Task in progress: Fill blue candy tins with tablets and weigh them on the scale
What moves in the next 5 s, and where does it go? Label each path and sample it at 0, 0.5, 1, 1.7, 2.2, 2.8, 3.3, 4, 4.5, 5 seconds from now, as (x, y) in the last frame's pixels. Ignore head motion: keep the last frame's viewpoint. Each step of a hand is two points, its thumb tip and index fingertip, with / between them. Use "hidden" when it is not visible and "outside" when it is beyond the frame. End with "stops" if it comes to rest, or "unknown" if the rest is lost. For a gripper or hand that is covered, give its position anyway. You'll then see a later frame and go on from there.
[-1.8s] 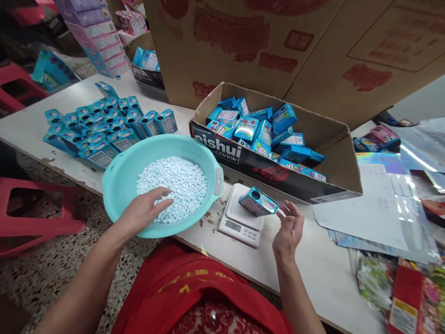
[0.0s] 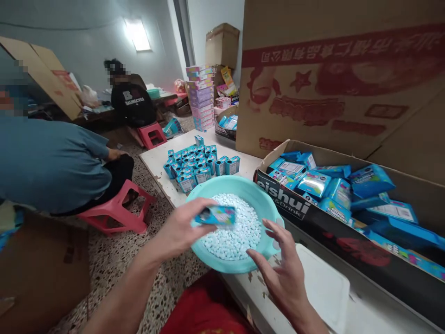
blue candy tin: (216, 216) (187, 181) (188, 180) hidden hidden hidden hidden hidden hidden hidden
blue candy tin: hidden (316, 179) (313, 179) (274, 203) (262, 197) (281, 201) (259, 228) (237, 219) (235, 222) (237, 226)
left hand: (218, 223)/(217, 204) (187, 184)/(184, 180) (181, 181)/(175, 173) (235, 252)/(235, 227) (238, 258)/(239, 248) (227, 243)/(229, 238) (214, 198)/(218, 203) (211, 184)/(215, 192) (222, 187)/(224, 189) (225, 189)/(228, 194)
right hand: (252, 246)/(264, 222) (306, 179)/(314, 178) (279, 177)/(294, 176) (264, 214)/(274, 211) (258, 205)/(265, 203) (305, 201)/(279, 189) (274, 215)/(246, 208) (231, 222)/(240, 216) (230, 225)/(236, 219) (229, 226)/(236, 220)

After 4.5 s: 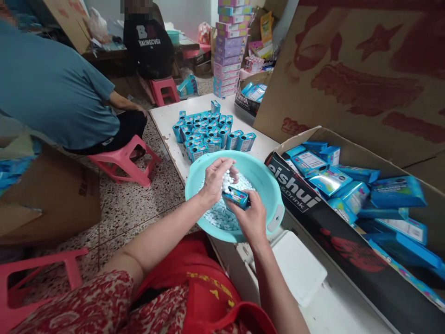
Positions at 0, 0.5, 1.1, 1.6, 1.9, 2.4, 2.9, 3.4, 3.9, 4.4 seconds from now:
blue candy tin: (236, 198) (237, 201) (256, 194) (256, 196) (253, 196) (237, 197) (239, 199) stops
left hand: (233, 160)/(234, 163) (236, 162)/(236, 169) (229, 176)/(226, 172) (235, 229)/(239, 219) (229, 203)/(229, 200) (230, 159)/(227, 165) (242, 163)/(234, 169) (242, 161)/(236, 173) (247, 161)/(239, 171) (249, 158)/(240, 167)
right hand: (230, 199)/(238, 195) (230, 200)/(237, 196) (250, 194)/(262, 193) (252, 195)/(264, 197) (251, 195)/(261, 195) (229, 199)/(240, 196) (234, 200)/(239, 194) stops

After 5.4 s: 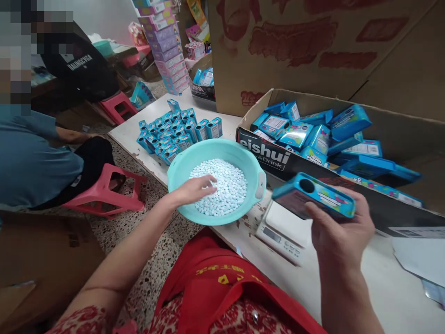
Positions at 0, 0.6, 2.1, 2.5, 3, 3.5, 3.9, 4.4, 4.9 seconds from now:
blue candy tin: (314, 198) (284, 198) (333, 215) (356, 251) (351, 248) stops
turquoise plastic basin of tablets: (216, 181) (216, 181) (209, 175) (195, 187) (191, 185) (188, 188) stops
right hand: (299, 200)/(322, 190) (237, 208)/(240, 202) (317, 227)/(329, 200) (332, 244)/(362, 243) (329, 260)/(387, 274) (257, 216)/(254, 217) (261, 210)/(260, 212) (273, 211)/(271, 212) (273, 213)/(272, 214)

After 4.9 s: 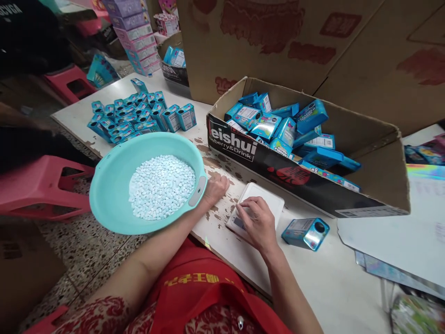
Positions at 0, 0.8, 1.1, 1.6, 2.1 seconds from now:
handful of white tablets: hidden (219, 209) (212, 229) (177, 227) (153, 182)
left hand: (225, 180)/(224, 185) (225, 190)/(223, 200) (227, 211)/(222, 223) (192, 200)/(190, 214) (160, 167)/(162, 177)
right hand: (239, 205)/(239, 206) (222, 209)/(220, 207) (226, 194)/(223, 188) (221, 183)/(219, 184) (157, 213)/(161, 197)

